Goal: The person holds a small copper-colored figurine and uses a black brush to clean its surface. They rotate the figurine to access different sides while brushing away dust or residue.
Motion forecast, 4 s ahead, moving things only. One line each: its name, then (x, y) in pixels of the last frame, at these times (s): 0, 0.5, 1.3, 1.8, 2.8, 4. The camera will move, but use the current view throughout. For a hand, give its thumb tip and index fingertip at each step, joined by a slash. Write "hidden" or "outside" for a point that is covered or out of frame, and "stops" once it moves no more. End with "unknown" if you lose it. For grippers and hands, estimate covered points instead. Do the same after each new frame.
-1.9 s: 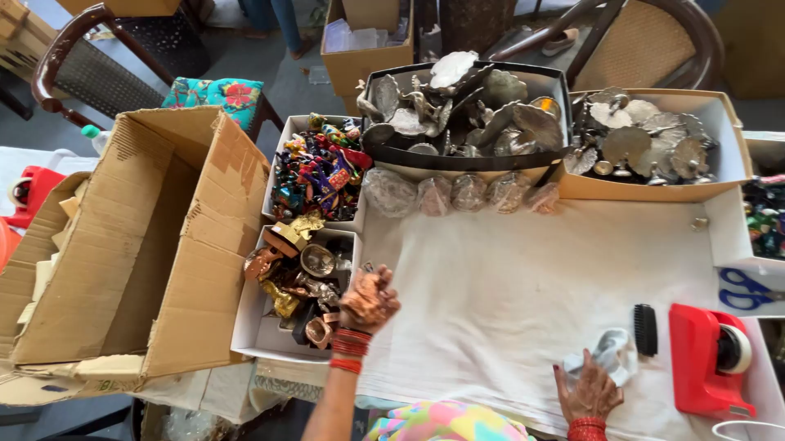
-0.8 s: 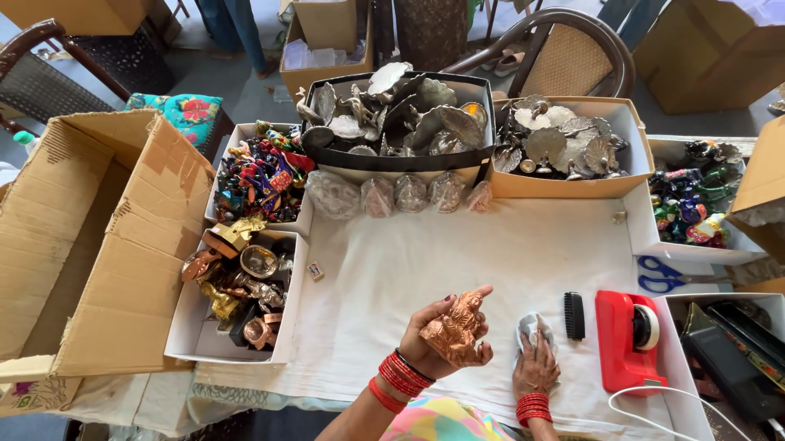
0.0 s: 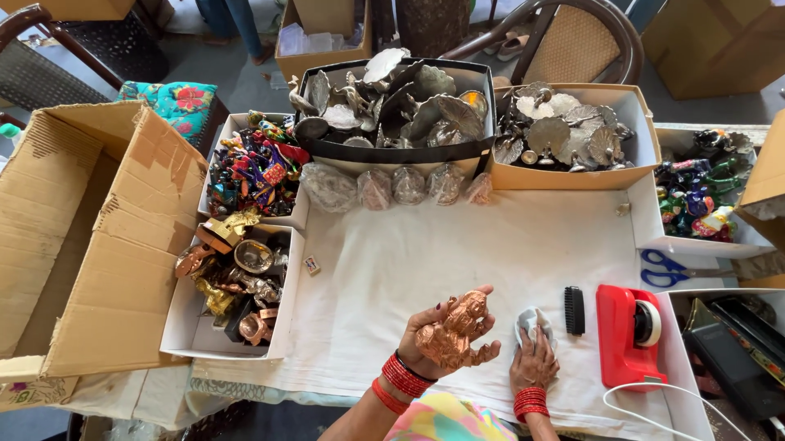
black brush: (574, 310) (574, 310) (557, 299) (461, 349) (435, 328) (461, 344)
left hand: (443, 300)/(489, 289) (435, 307)/(451, 305) (438, 309)/(471, 307) (433, 322)/(454, 304) (424, 321)/(458, 305) (415, 315)/(448, 300)
right hand: (519, 349)/(523, 328) (539, 332)/(552, 318) (554, 303)/(575, 291) (477, 368)/(476, 335) (452, 346)/(451, 318) (472, 364)/(475, 334)

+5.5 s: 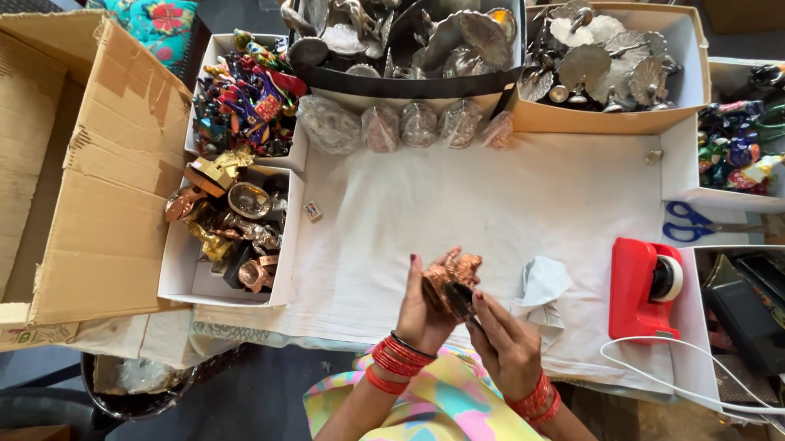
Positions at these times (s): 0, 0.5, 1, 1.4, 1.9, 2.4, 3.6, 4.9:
small copper figurine: (451, 277) (462, 269) (457, 264) (456, 285) (465, 281) (461, 283) (445, 262) (454, 248)
black brush: (461, 300) (457, 289) (459, 286) (465, 264) (477, 261) (474, 265) (460, 283) (464, 205)
left hand: (411, 256)/(459, 246) (429, 250)/(470, 246) (422, 246)/(465, 237) (441, 254)/(478, 252) (449, 252)/(492, 253) (447, 254)/(486, 253) (420, 245)/(463, 243) (441, 218)/(471, 232)
right hand: (475, 319)/(479, 290) (469, 310)/(476, 283) (469, 309)/(477, 284) (475, 284)/(483, 255) (484, 282)/(495, 254) (480, 287)/(490, 258) (467, 303)/(476, 274) (475, 225)/(478, 196)

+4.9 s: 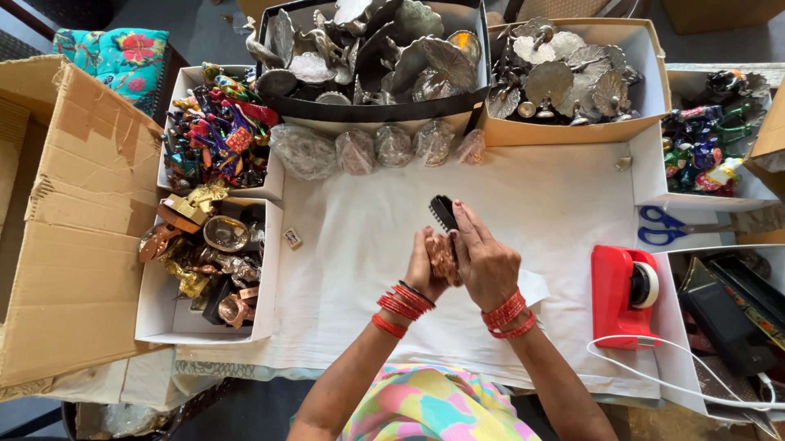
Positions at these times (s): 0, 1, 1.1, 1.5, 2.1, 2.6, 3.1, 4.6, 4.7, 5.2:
small copper figurine: (440, 257) (431, 243) (425, 239) (427, 250) (440, 223) (435, 209) (435, 209) (434, 208) (440, 210) (443, 210)
black brush: (444, 216) (437, 206) (436, 205) (434, 224) (461, 211) (450, 189) (448, 178) (453, 199) (457, 191) (459, 191)
left hand: (426, 228)/(456, 240) (415, 217)/(445, 227) (404, 215)/(435, 219) (411, 228)/(443, 226) (431, 224)/(433, 213) (430, 211)/(426, 200) (438, 211)/(430, 202) (425, 205)/(427, 201) (430, 207)/(432, 203) (440, 211)/(438, 206)
right hand: (457, 235)/(458, 207) (448, 222)/(449, 195) (448, 223)/(450, 196) (446, 241)/(447, 215) (467, 226)/(478, 200) (458, 201)/(467, 178) (455, 199)/(467, 173) (456, 227)/(465, 197) (460, 218)/(470, 188) (464, 216)/(476, 186)

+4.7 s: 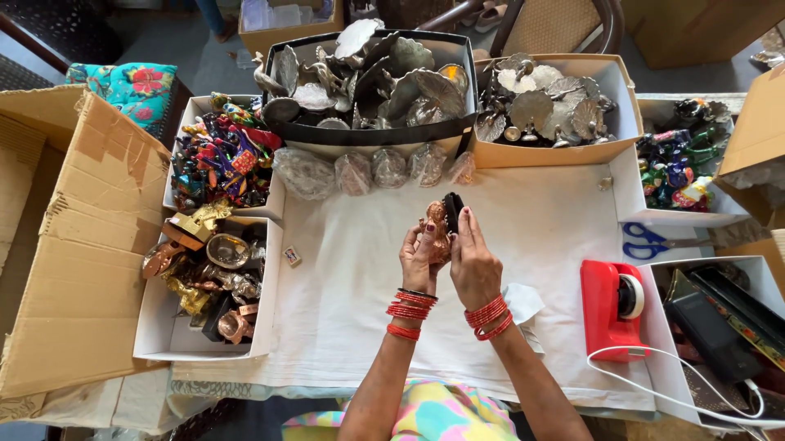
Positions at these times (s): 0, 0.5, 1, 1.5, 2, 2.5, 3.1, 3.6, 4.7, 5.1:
small copper figurine: (437, 232) (440, 232) (428, 234) (431, 269) (432, 279) (430, 279) (433, 283) (436, 287) (441, 269) (438, 269)
black brush: (453, 213) (455, 214) (457, 211) (466, 268) (446, 270) (447, 279) (449, 280) (452, 292) (455, 281) (452, 259)
left hand: (427, 229)/(429, 225) (437, 233)/(435, 228) (432, 236)/(424, 226) (433, 270)/(427, 262) (433, 277)/(424, 267) (427, 276)/(420, 273) (431, 281)/(424, 277) (434, 277)/(433, 272) (437, 290)/(442, 266) (436, 290)/(441, 265)
right hand: (457, 239)/(465, 211) (460, 238)/(471, 209) (464, 229)/(473, 199) (466, 289)/(472, 265) (453, 302)/(451, 270) (460, 317)/(454, 281) (464, 319)/(454, 282) (465, 331)/(456, 293) (456, 317)/(457, 286) (457, 285)/(460, 257)

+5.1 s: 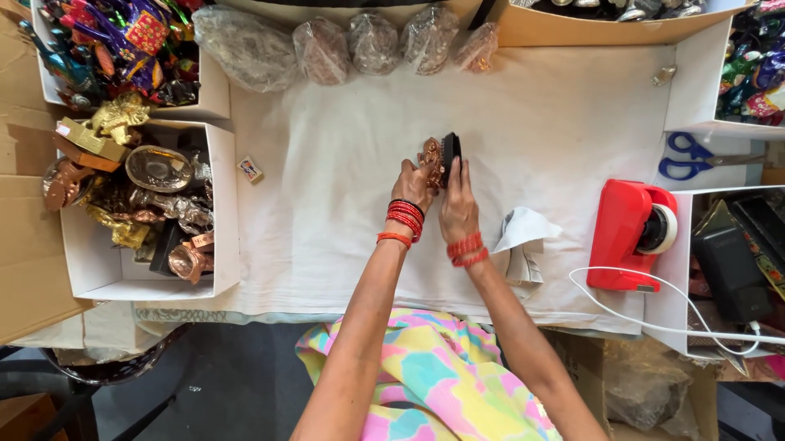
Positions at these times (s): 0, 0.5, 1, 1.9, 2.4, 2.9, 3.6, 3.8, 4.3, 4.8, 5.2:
small copper figurine: (430, 164) (429, 163) (432, 164) (432, 162) (430, 168) (428, 167) (431, 168) (428, 162) (424, 191) stops
black brush: (450, 157) (445, 153) (451, 155) (453, 169) (451, 157) (441, 173) (449, 157) (436, 175) (439, 199) (434, 180) (432, 164)
left hand: (426, 190)/(434, 160) (425, 190)/(431, 162) (428, 192)/(432, 164) (424, 190)/(434, 155) (414, 179)/(424, 168) (413, 184)/(408, 147) (417, 186)/(413, 152) (415, 175)/(414, 153) (417, 193)/(425, 141) (418, 195)/(417, 143) (419, 195)/(418, 143)
right hand: (452, 189)/(460, 156) (453, 180)/(461, 152) (462, 181)/(466, 155) (462, 202)/(459, 172) (469, 191)/(462, 156) (439, 201)/(446, 172) (444, 178)/(454, 152) (431, 201)/(438, 173) (442, 224)/(456, 189) (440, 212)/(446, 176) (434, 197)/(445, 157)

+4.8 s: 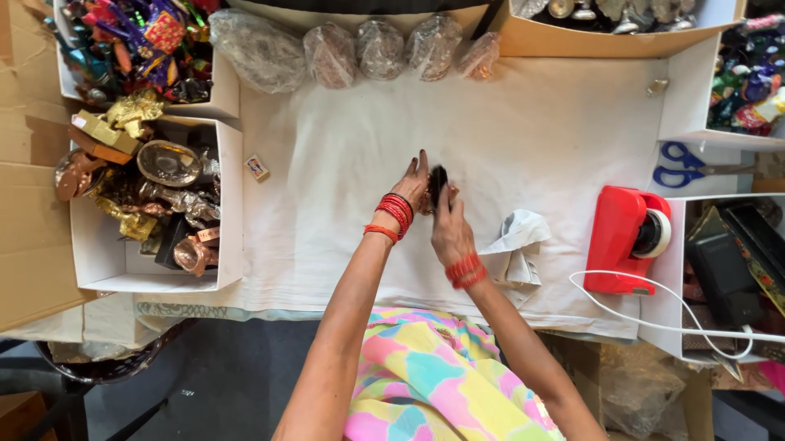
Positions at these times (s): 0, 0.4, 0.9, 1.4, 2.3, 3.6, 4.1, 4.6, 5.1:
small copper figurine: (426, 200) (428, 202) (427, 203) (427, 201) (433, 196) (440, 193) (444, 201) (432, 213) (435, 214)
black brush: (438, 185) (435, 170) (435, 172) (440, 178) (451, 196) (455, 207) (461, 214) (451, 216) (445, 199)
left hand: (420, 200)/(421, 150) (422, 200)/(422, 150) (425, 203)/(426, 147) (418, 196)/(420, 153) (427, 201)/(427, 166) (433, 188)/(433, 179) (433, 202)/(441, 174) (412, 218)/(424, 189) (415, 218)/(426, 190)
right hand: (443, 217)/(450, 182) (436, 202)/(449, 163) (442, 203)/(446, 166) (447, 212)/(452, 173) (463, 229)/(464, 191) (453, 228)/(467, 200) (463, 234)/(470, 207) (467, 242)/(459, 210) (459, 223)/(453, 192)

